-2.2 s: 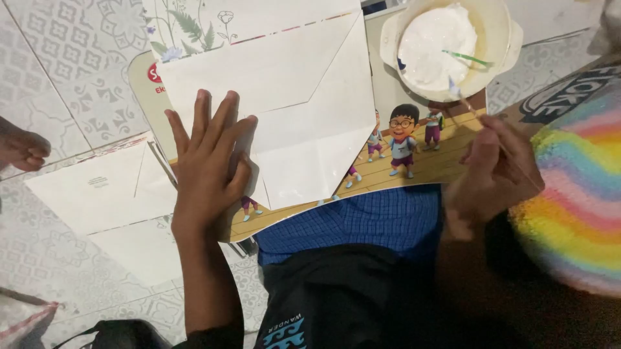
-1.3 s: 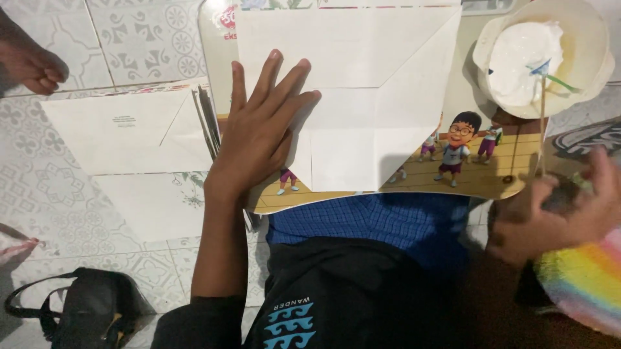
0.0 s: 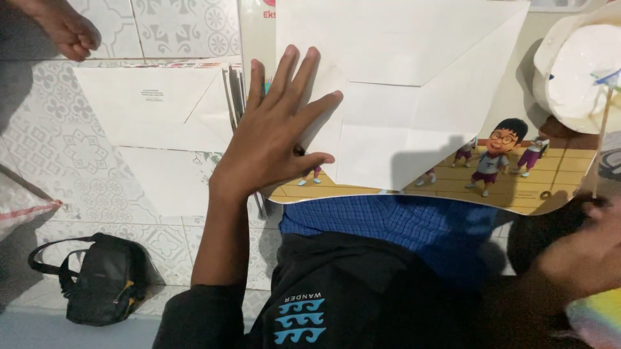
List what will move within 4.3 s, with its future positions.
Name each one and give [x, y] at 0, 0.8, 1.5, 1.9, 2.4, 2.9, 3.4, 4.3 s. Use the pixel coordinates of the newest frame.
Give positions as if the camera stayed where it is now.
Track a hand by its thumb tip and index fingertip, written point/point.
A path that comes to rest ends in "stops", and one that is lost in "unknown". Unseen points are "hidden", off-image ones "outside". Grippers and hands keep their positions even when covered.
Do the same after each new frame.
wooden glue stick with blue tip: [602, 136] outside outside outside outside [404, 121] [348, 116] [328, 115]
left hand: [332, 162]/[339, 99] [327, 133]/[330, 92] [325, 134]/[328, 93] [326, 138]/[320, 88] [328, 137]/[317, 85] [328, 152]/[293, 83] [333, 156]/[296, 81] [332, 162]/[296, 81]
right hand: [603, 218]/[603, 198] outside outside outside outside [452, 119]/[470, 109] [385, 105]/[387, 102] [359, 110]/[356, 102]

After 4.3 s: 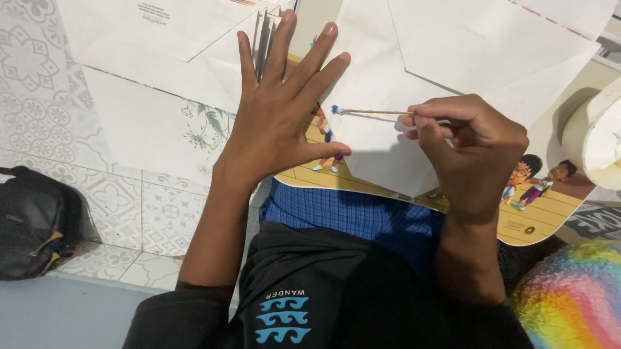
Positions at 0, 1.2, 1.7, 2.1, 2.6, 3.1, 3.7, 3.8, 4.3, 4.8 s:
wooden glue stick with blue tip: [390, 112] [383, 115] [384, 112] [381, 113] [381, 114] [382, 112] [385, 120] [390, 128] [386, 127] [387, 121]
right hand: [418, 115]/[422, 107] [410, 115]/[406, 105] [409, 118]/[412, 107] [404, 118]/[403, 108] [406, 118]/[402, 109] [407, 114]/[405, 108] [406, 123]/[404, 115] [411, 127]/[410, 122] [407, 128]/[405, 123] [411, 124]/[410, 116]

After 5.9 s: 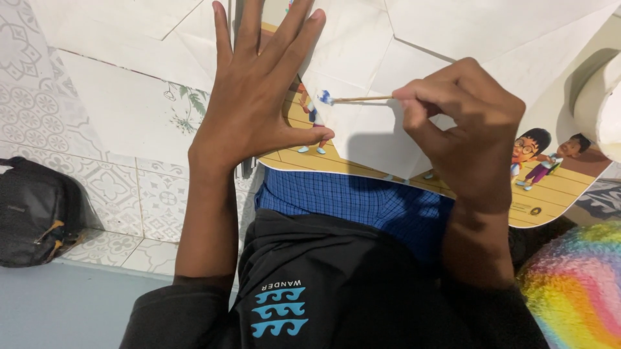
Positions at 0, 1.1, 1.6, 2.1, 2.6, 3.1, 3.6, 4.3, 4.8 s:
wooden glue stick with blue tip: [378, 98] [386, 105] [390, 116] [389, 117] [385, 118] [392, 120] [390, 120] [392, 126] [392, 139]
left hand: [344, 139]/[319, 18] [341, 138]/[320, 18] [341, 139]/[321, 18] [341, 137]/[321, 18] [340, 137]/[320, 17] [321, 109]/[321, 19] [319, 109]/[321, 21] stops
right hand: [405, 94]/[400, 92] [413, 102]/[410, 100] [416, 111]/[413, 112] [414, 113]/[411, 115] [409, 115]/[406, 116] [416, 116]/[414, 118] [413, 117]/[411, 120] [419, 119]/[415, 124] [411, 139]/[408, 134]

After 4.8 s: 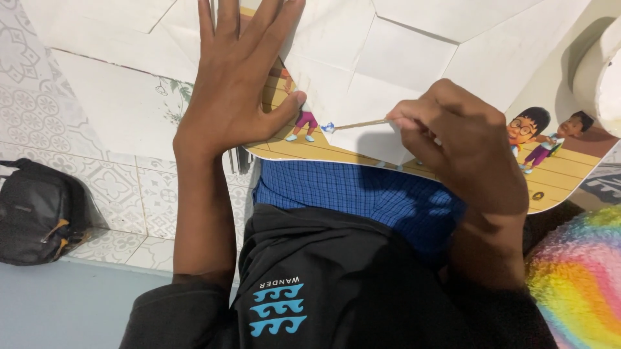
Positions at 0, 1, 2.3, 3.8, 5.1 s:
wooden glue stick with blue tip: [377, 122] [368, 92] [360, 88] [367, 103] [378, 127]
left hand: [301, 97]/[298, 1] [300, 98]/[296, 2] [296, 86]/[296, 4] stops
right hand: [397, 121]/[393, 116] [394, 85]/[391, 88] [395, 90]/[386, 84] [397, 103]/[390, 101] [400, 124]/[403, 123]

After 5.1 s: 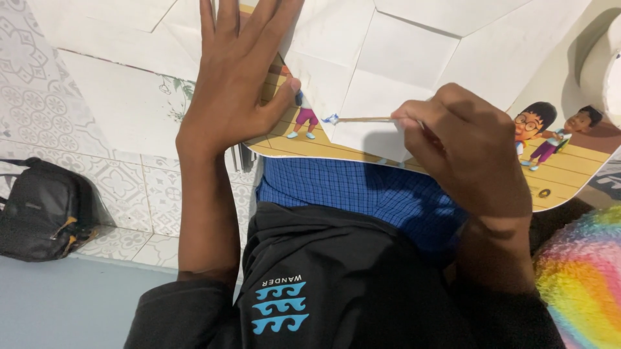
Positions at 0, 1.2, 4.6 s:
wooden glue stick with blue tip: [380, 119] [378, 124] outside
right hand: [403, 116]/[406, 115] [402, 127]/[402, 124] outside

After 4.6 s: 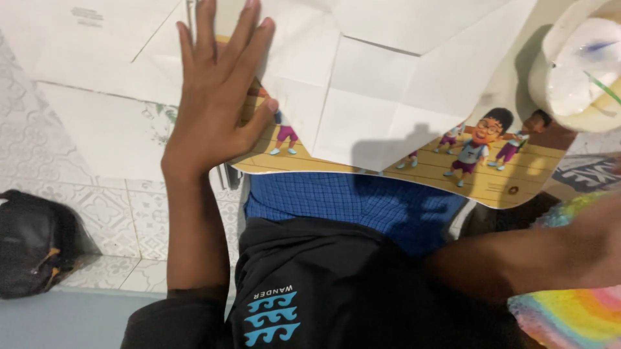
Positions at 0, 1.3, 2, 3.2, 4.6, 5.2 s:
wooden glue stick with blue tip: [611, 45] [335, 102] [330, 103] [338, 104] [348, 116] [349, 126]
left hand: [279, 101]/[271, 24] [273, 104]/[267, 30] [273, 105]/[266, 31] [269, 105]/[265, 30] [267, 99]/[264, 28] [262, 101]/[263, 28]
right hand: [611, 177]/[589, 177] [362, 104]/[355, 99] [358, 106]/[351, 103] [361, 102]/[359, 102] [370, 111]/[373, 112] [371, 121]/[375, 119]

